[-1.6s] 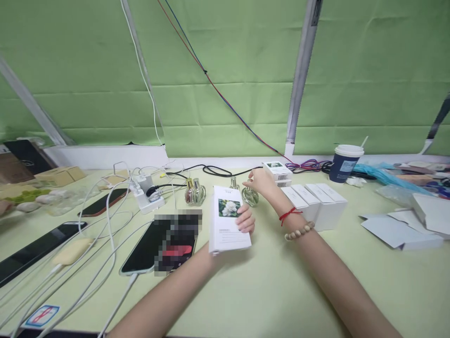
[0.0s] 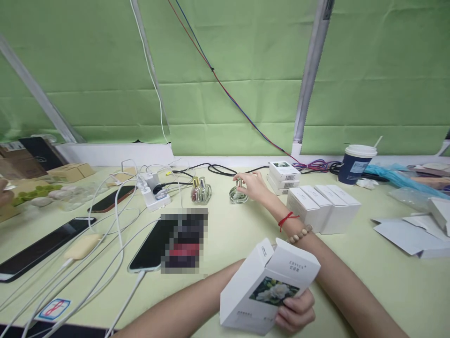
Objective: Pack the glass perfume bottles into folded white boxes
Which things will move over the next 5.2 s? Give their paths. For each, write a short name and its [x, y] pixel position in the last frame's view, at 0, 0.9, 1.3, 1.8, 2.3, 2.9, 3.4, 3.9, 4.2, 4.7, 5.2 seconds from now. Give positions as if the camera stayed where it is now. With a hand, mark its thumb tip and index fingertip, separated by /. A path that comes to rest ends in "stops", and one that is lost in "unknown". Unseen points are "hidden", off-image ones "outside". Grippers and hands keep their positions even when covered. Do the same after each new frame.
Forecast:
white perfume box with flower picture: [269, 287] [238, 231] [253, 211] [257, 209] [256, 209] [259, 208] stops
round glass perfume bottle: [238, 193] [259, 167] [278, 142] hidden [269, 192] [277, 195] [275, 200] [286, 196] [288, 196] hidden hidden
left hand: [299, 282]/[282, 306] [255, 202]/[253, 218] [244, 191]/[247, 193] [258, 202]/[240, 190] [256, 199]/[243, 185] [255, 202]/[253, 188] [256, 202]/[254, 192] [256, 201]/[254, 193] [256, 201]/[254, 193] [259, 204]/[256, 196] [259, 203]/[249, 190]

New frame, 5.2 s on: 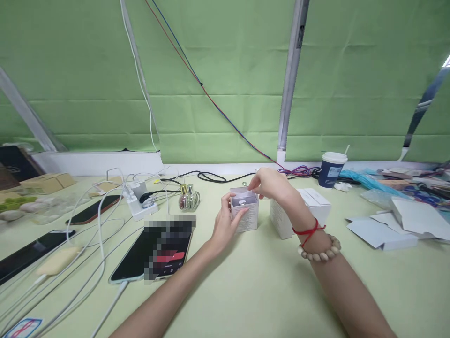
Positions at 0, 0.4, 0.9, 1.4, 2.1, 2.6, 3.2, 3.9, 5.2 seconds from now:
left hand: [244, 209]/[235, 196] [243, 209]/[231, 197] [244, 210]/[232, 199] [246, 212]/[234, 197] [247, 216]/[235, 199] [234, 204]/[230, 195] [231, 202]/[231, 191] [232, 202]/[239, 201] [228, 199]/[230, 194]
right hand: [259, 192]/[251, 193] [249, 213]/[244, 213] [251, 209]/[249, 213] [254, 206]/[245, 206] [253, 212]/[239, 209] [249, 196]/[240, 197] [251, 200]/[240, 198] [244, 193]/[241, 194] [254, 201]/[245, 197]

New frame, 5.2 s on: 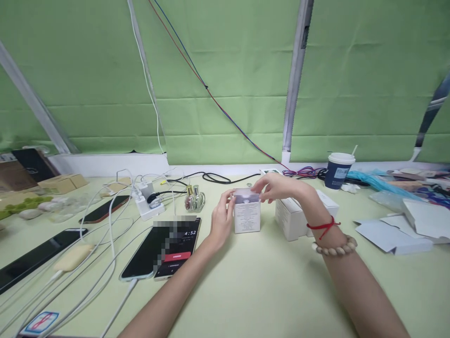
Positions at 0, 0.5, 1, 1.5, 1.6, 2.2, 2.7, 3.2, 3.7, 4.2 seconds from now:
white perfume box with flower picture: [247, 213] [248, 213] [247, 214] [248, 214] [248, 214] [249, 214] [250, 216] [252, 216] [250, 217] [255, 216]
left hand: [233, 199]/[235, 195] [237, 199]/[237, 194] [236, 199]/[229, 191] [238, 201]/[244, 203] [240, 203]/[244, 203] [243, 205]/[244, 206] [245, 206]/[244, 207] [253, 213]/[246, 208] [251, 213]/[248, 202] [264, 229]/[240, 193]
right hand: [260, 202]/[250, 198] [262, 199]/[253, 199] [259, 224]/[238, 198] [252, 195]/[240, 188] [253, 185]/[244, 184] [252, 203]/[247, 202] [252, 206]/[246, 204] [252, 206]/[245, 204] [254, 207]/[245, 206] [270, 195]/[264, 191]

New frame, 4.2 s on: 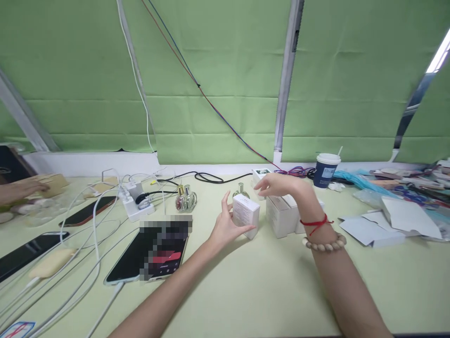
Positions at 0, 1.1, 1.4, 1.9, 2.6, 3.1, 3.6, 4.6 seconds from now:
white perfume box with flower picture: [246, 215] [276, 209] stops
white perfume box with flower picture: [262, 174] [262, 174] [262, 174] [260, 175] [260, 176] [261, 176] [263, 177] [254, 166]
left hand: [254, 228]/[231, 194] [275, 230]/[272, 224] [269, 231]/[270, 234] [281, 249]/[273, 253] [281, 250]/[274, 255] [282, 249]/[275, 254] [283, 248]/[276, 254] [248, 201]/[263, 214]
right hand: [261, 195]/[255, 191] [292, 187]/[301, 180] [270, 176]/[270, 163] [257, 182]/[265, 170] [259, 187]/[259, 188] [261, 187]/[265, 177] [262, 189]/[260, 177] [249, 179]/[253, 168]

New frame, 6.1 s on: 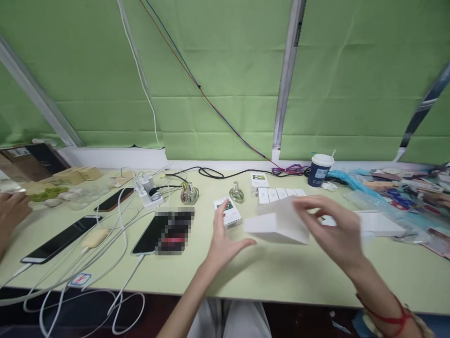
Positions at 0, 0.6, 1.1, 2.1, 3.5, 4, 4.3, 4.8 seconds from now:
white perfume box with flower picture: [228, 212] [223, 215] [218, 218] stops
plain white folding cardboard insert: [278, 223] [229, 204] [235, 204] [233, 206] [232, 204] [232, 202] [233, 201] [236, 203]
left hand: [248, 236]/[226, 201] [227, 209]/[227, 203] [229, 210]/[224, 196] [227, 210]/[222, 197] [221, 210]/[221, 198] [225, 209]/[211, 194] [226, 207]/[212, 193] [224, 210]/[227, 196]
right hand: [300, 207]/[295, 205] [221, 210]/[234, 190] [237, 200]/[235, 202] [233, 206]/[235, 196] [237, 203]/[232, 204] [239, 202]/[234, 202] stops

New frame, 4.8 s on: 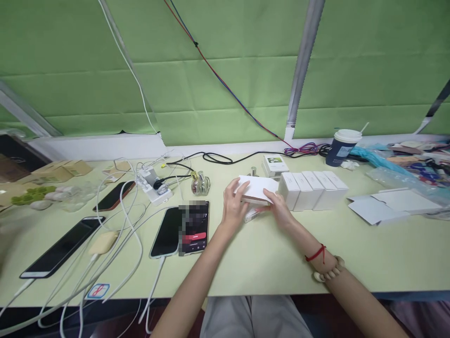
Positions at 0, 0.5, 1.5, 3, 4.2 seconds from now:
white perfume box with flower picture: [251, 213] [251, 213] [251, 213] [248, 199] [246, 197]
plain white folding cardboard insert: [257, 190] [269, 194] [263, 194] [269, 193] [273, 188]
left hand: [244, 198]/[248, 183] [258, 205]/[260, 188] [262, 202]/[258, 183] [255, 207]/[242, 189] [235, 187]/[238, 180]
right hand: [263, 189]/[255, 188] [252, 207]/[271, 173] [261, 197]/[257, 187] [260, 194]/[267, 182] [268, 188]/[260, 185]

